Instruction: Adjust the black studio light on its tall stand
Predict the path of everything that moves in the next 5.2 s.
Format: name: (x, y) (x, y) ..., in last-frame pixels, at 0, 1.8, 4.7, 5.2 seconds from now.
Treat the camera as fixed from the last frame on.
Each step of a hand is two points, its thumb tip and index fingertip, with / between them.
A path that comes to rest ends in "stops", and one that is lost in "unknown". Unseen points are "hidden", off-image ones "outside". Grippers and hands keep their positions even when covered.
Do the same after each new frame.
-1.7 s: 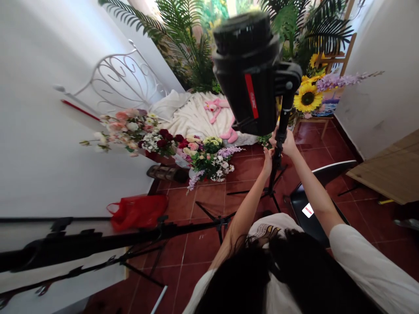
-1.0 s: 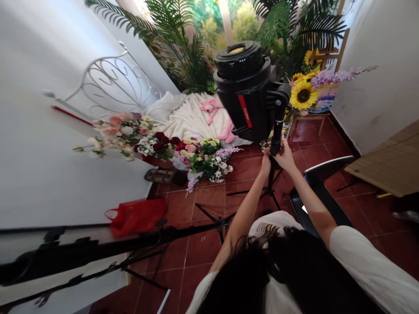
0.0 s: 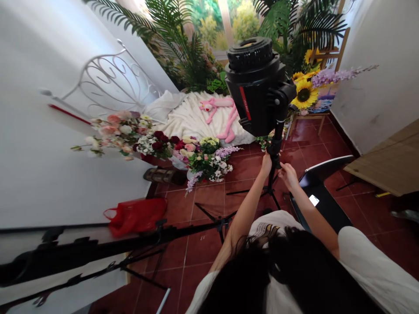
black studio light with red stripe on stand: (261, 92) (258, 91) (232, 135) (232, 135)
black studio light with round reflector on tall stand: (111, 248) (111, 248) outside outside
left hand: (269, 146)/(280, 152) (269, 156)/(273, 157) (121, 246)/(150, 232) (120, 249)/(148, 231)
right hand: (279, 162)/(285, 167) (272, 165)/(276, 174) unknown

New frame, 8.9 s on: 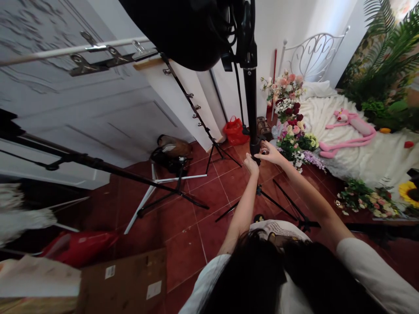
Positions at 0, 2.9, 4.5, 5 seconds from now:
black studio light with red stripe on stand: (415, 177) hidden outside outside
black studio light with round reflector on tall stand: (251, 105) (253, 104) (260, 144) (260, 144)
left hand: (246, 152)/(255, 156) (245, 154)/(254, 153) (389, 213)/(397, 232) (385, 211)/(394, 229)
right hand: (254, 157)/(255, 147) (263, 149)/(259, 158) (381, 240)/(372, 240) (385, 242)/(374, 252)

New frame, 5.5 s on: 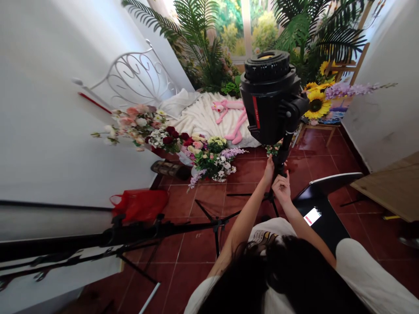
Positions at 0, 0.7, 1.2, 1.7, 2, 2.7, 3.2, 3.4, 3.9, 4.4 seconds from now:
black studio light with red stripe on stand: (272, 101) (271, 101) (267, 102) (275, 51) (272, 44) (273, 48) (274, 47) (275, 47) (272, 47) (271, 49)
right hand: (288, 172)/(288, 183) (288, 179)/(291, 179) (272, 160)/(275, 159) (272, 139)/(277, 140) (273, 141)/(279, 132) (280, 180)/(292, 186) (285, 171)/(287, 184) (285, 172)/(287, 186) (280, 181)/(288, 183) (278, 176)/(285, 180)

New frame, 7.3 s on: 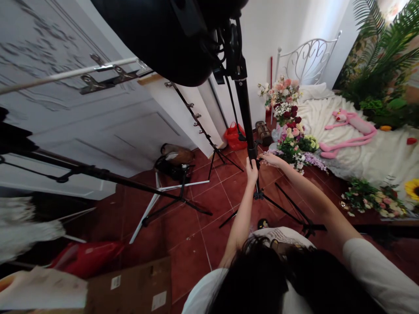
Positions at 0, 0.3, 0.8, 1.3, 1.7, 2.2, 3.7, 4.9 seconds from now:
black studio light with round reflector on tall stand: (245, 106) (244, 106) (245, 106) (245, 106) (245, 99) (243, 85) (245, 95) (248, 98)
right hand: (256, 155)/(260, 161) (260, 158)/(259, 156) (256, 154)/(261, 159) (244, 158)/(247, 147) (241, 152)/(247, 148) (235, 131)/(242, 130) (254, 152)/(259, 155) (261, 155)/(260, 159)

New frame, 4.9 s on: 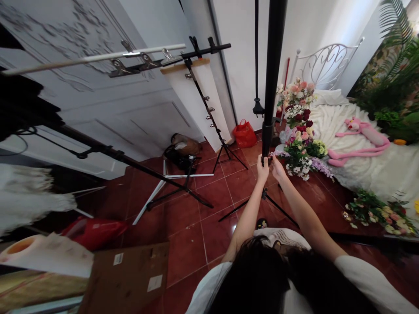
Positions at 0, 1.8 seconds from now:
black studio light with round reflector on tall stand: (270, 96) (259, 128)
left hand: (265, 157)/(268, 157) outside/(417, 253)
right hand: (273, 155)/(270, 158) (379, 255)/(381, 249)

